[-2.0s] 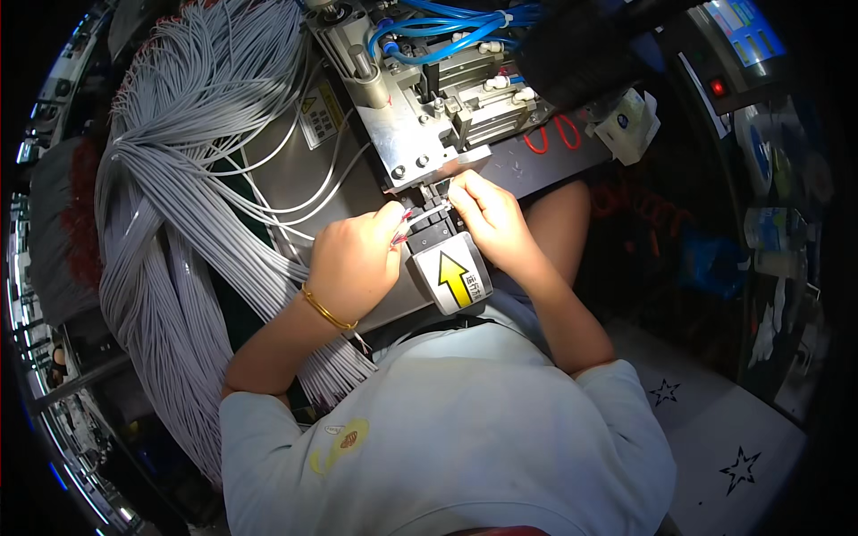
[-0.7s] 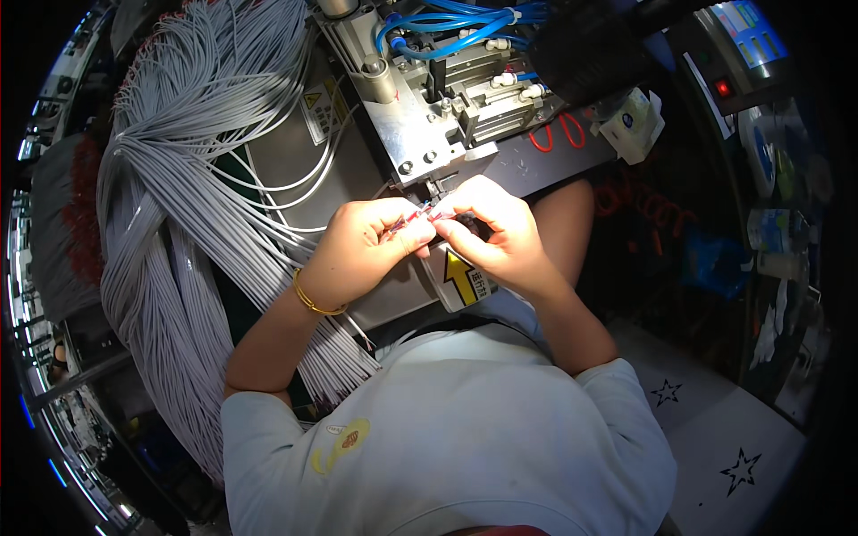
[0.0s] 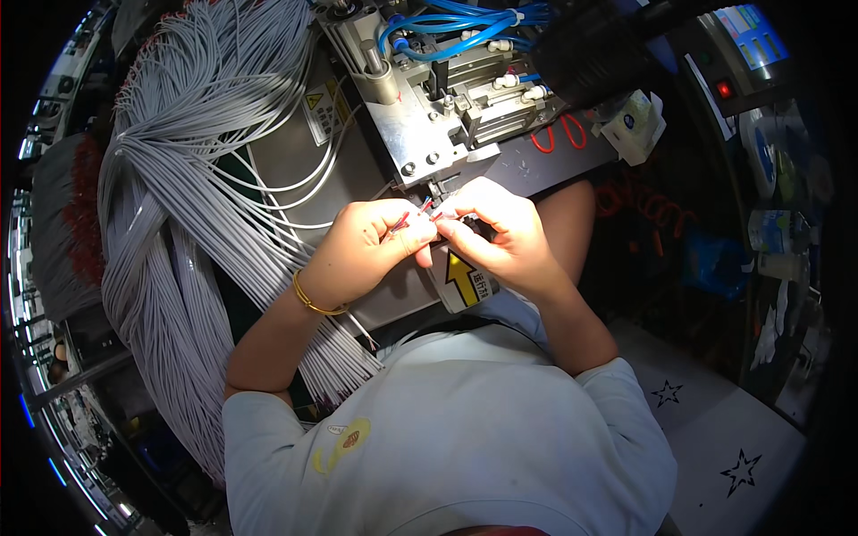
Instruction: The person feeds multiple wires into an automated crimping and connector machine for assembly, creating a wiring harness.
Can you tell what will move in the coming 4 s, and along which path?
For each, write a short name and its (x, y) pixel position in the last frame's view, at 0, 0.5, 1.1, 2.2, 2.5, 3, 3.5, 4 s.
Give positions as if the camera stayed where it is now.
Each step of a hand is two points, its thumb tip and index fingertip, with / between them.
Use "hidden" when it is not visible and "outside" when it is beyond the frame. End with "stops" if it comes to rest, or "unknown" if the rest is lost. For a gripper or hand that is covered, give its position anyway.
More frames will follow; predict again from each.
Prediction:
left hand: (430, 230)/(433, 241) (428, 232)/(424, 232) (423, 226)/(417, 220) (415, 225)/(404, 213) (432, 240)/(418, 230) (431, 241)/(426, 235) (427, 233)/(422, 221) (411, 238)/(413, 215)
right hand: (446, 227)/(444, 218) (447, 224)/(451, 220) (458, 201)/(459, 204) (467, 199)/(474, 202) (443, 226)/(446, 217) (443, 230)/(446, 221) (453, 211)/(453, 212) (462, 193)/(467, 199)

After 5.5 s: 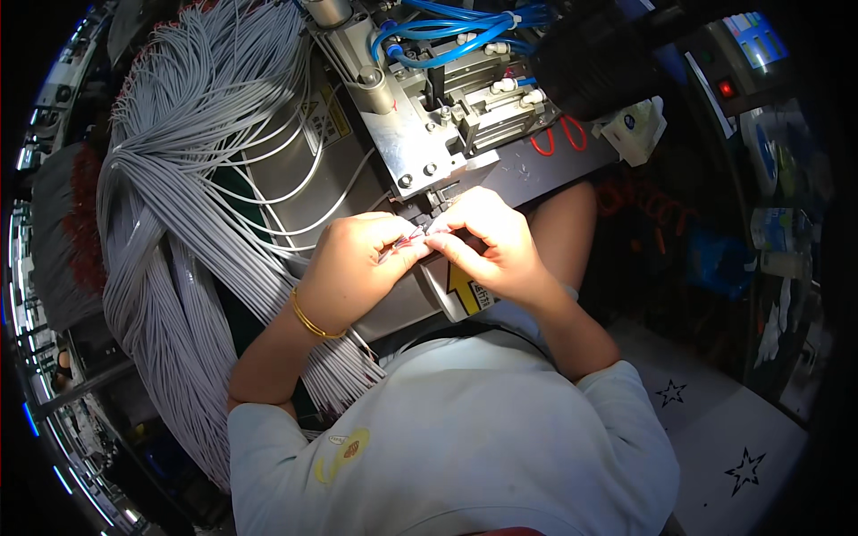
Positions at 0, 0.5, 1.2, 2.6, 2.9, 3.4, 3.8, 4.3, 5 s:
bunch of grey cables: (405, 243) (411, 242) (411, 230) (419, 239) (414, 235) (410, 240) (410, 251) (413, 239) (421, 229)
left hand: (424, 254)/(412, 242) (434, 249)/(425, 250) (405, 240)/(402, 230) (434, 248)/(429, 233) (431, 248)/(432, 244) (430, 247)/(432, 250) (425, 246)/(422, 239) (423, 238)/(418, 228) (435, 259)/(433, 241)
right hand: (437, 241)/(439, 230) (446, 238)/(448, 232) (467, 200)/(468, 202) (446, 231)/(452, 223) (448, 237)/(446, 228) (447, 234)/(446, 226) (447, 237)/(448, 229) (462, 212)/(458, 212) (460, 202)/(466, 204)

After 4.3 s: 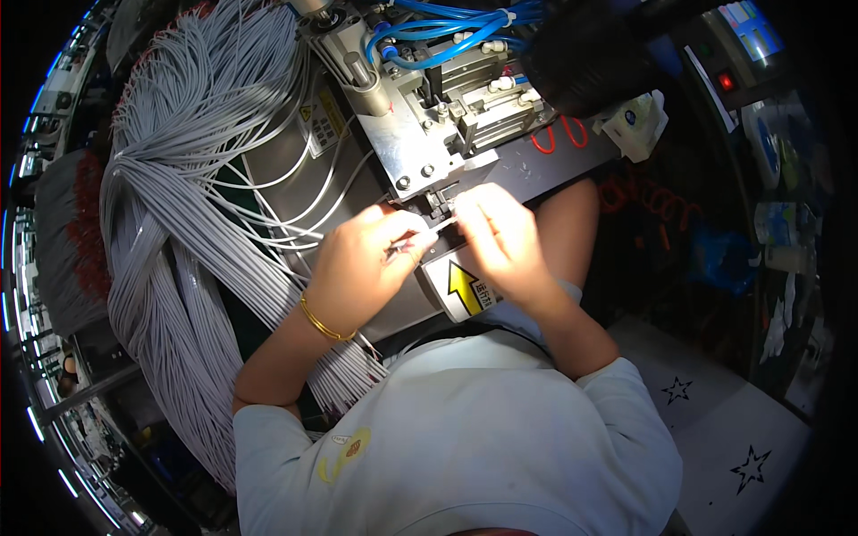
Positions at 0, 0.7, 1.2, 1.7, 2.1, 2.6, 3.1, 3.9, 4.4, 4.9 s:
bunch of grey cables: (413, 240) (422, 229) (422, 240) (418, 231) (421, 231) (430, 230) (429, 223) (423, 228) (426, 226) hidden
left hand: (423, 238)/(418, 229) (435, 259)/(433, 241) (437, 254)/(436, 221) (428, 247)/(423, 230) (424, 244)/(414, 237) (429, 248)/(426, 246) (411, 232)/(402, 223) (436, 257)/(445, 227) (439, 256)/(446, 226) (375, 314)/(370, 303)
right hand: (461, 212)/(457, 212) (460, 202)/(466, 204) (462, 206)/(467, 210) (440, 232)/(441, 223) (443, 237)/(442, 224) (446, 238)/(453, 231) (469, 203)/(470, 207) (460, 199)/(463, 198) (459, 203)/(461, 204) (489, 184)/(488, 201)

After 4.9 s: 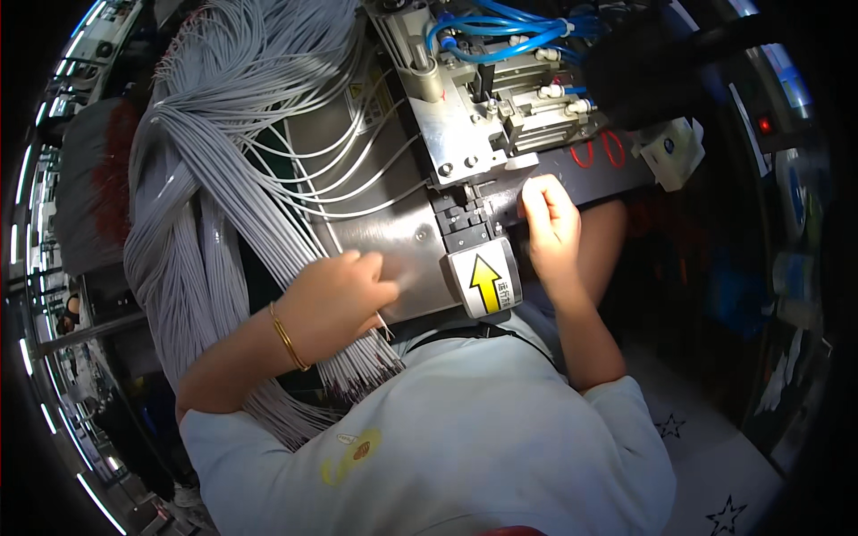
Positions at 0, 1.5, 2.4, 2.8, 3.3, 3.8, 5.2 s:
grey cable: (375, 312) (427, 225) (432, 229) (447, 220) (450, 220) (404, 231) hidden
left hand: (391, 298)/(388, 286) (458, 237)/(454, 238) (454, 237)/(454, 235) (436, 228)/(428, 223) (470, 254)/(474, 221) (434, 315)/(448, 308) (457, 237)/(450, 235)
right hand: (522, 186)/(519, 202) (469, 232)/(474, 226) (475, 222)/(476, 217) (494, 202)/(497, 208) (494, 199)/(497, 195) (518, 189)/(519, 191) (472, 227)/(473, 217)

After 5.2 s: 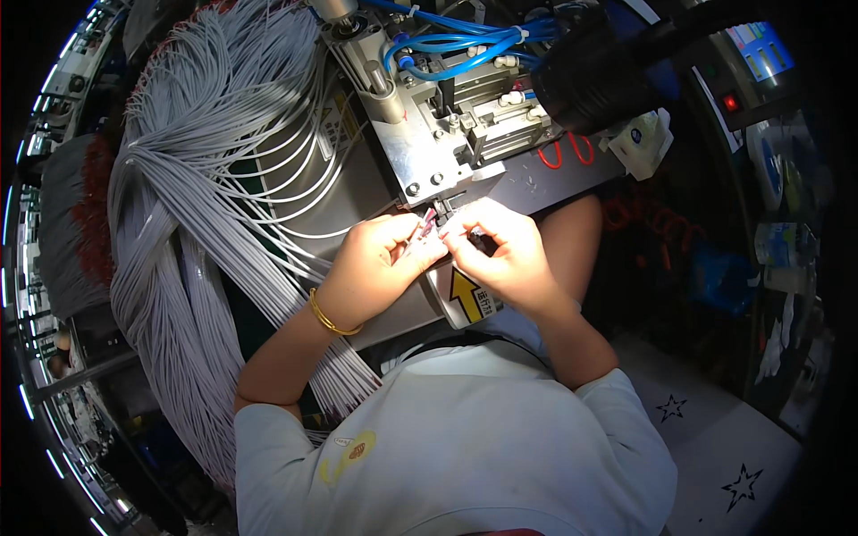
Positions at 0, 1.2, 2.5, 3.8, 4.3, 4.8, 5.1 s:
bunch of grey cables: (417, 234) (432, 267) (413, 253) (431, 271) (414, 244) (414, 257) (414, 247)
left hand: (436, 252)/(429, 250) (440, 275)/(450, 242) (440, 257)/(428, 246) (432, 269)/(442, 243) (440, 255)/(429, 245) (433, 253)/(410, 254) (434, 253)/(420, 252)
right hand: (450, 241)/(450, 231) (468, 211)/(471, 213) (452, 244)/(455, 241) (469, 212)/(478, 210) (450, 232)/(455, 227) (445, 248)/(447, 240) (449, 248)/(454, 242)

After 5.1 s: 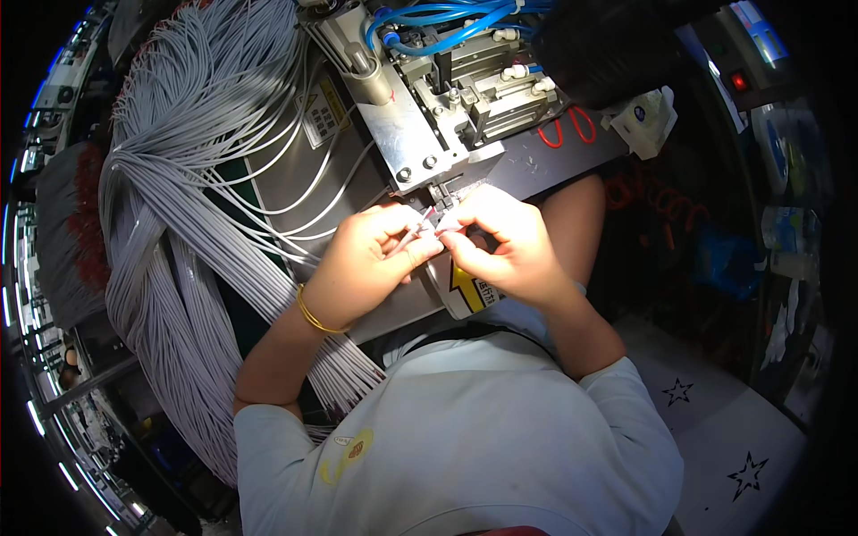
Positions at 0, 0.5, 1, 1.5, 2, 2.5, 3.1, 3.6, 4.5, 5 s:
bunch of grey cables: (409, 237) (409, 235) (413, 221) (433, 252) (436, 248) (418, 231) (412, 241) (412, 224) (421, 233) (411, 241)
left hand: (431, 242)/(416, 241) (433, 243)/(436, 241) (417, 235)/(409, 227) (434, 268)/(439, 236) (439, 260)/(447, 221) (438, 238)/(429, 234) (428, 251)/(424, 245) (422, 238)/(414, 225) (443, 245)/(439, 222) (430, 247)/(421, 240)
right hand: (447, 237)/(451, 229) (447, 233)/(449, 226) (471, 202)/(471, 209) (465, 195)/(471, 200) (465, 204)/(470, 202) (453, 225)/(456, 215) (451, 236)/(457, 233) (468, 202)/(471, 205) (466, 197)/(474, 200) (452, 239)/(452, 229)

